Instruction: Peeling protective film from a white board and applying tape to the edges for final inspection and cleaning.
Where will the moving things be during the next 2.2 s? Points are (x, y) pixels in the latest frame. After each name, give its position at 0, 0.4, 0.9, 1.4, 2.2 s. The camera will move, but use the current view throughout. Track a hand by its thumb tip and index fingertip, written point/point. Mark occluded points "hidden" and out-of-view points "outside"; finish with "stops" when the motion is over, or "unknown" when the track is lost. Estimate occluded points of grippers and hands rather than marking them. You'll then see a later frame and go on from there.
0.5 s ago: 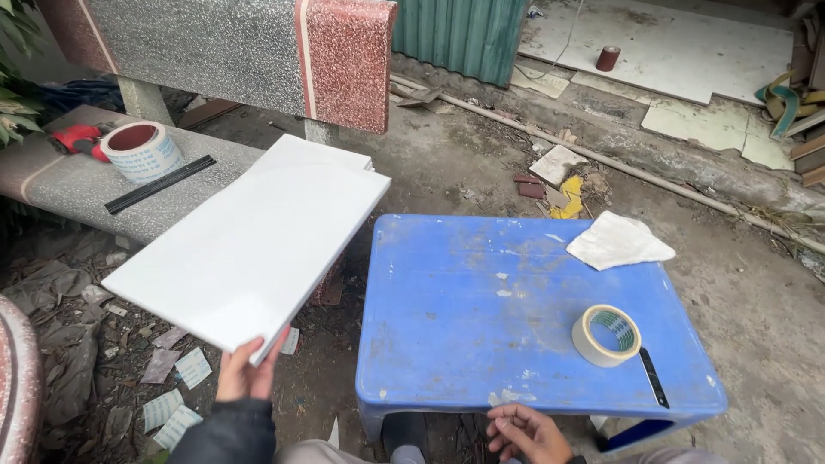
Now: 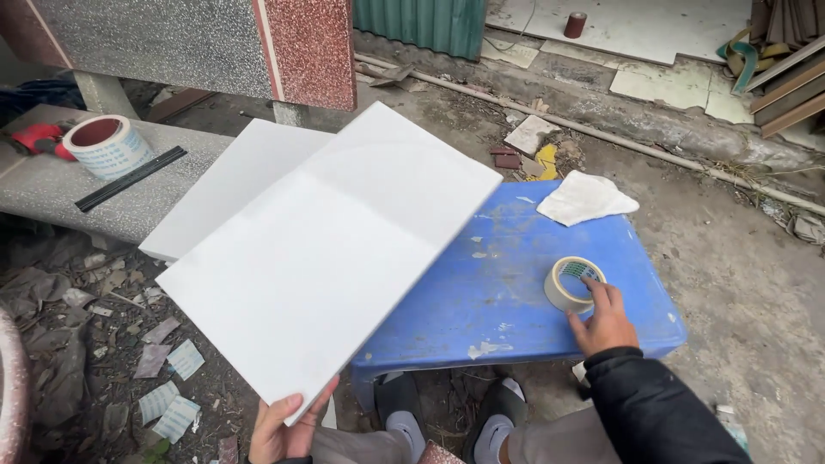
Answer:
white rectangular board: (329, 251) (375, 304) (423, 302) (447, 288) (444, 288)
cream masking tape roll: (574, 284) (599, 254) stops
left hand: (298, 395)/(276, 350) (312, 437)/(301, 405) (315, 382)/(326, 356) (329, 325)/(331, 316) (334, 313)/(319, 320)
right hand: (570, 312)/(579, 283) (593, 269)/(599, 256) (562, 292)/(563, 312) (573, 295)/(579, 313) (556, 317)/(581, 312)

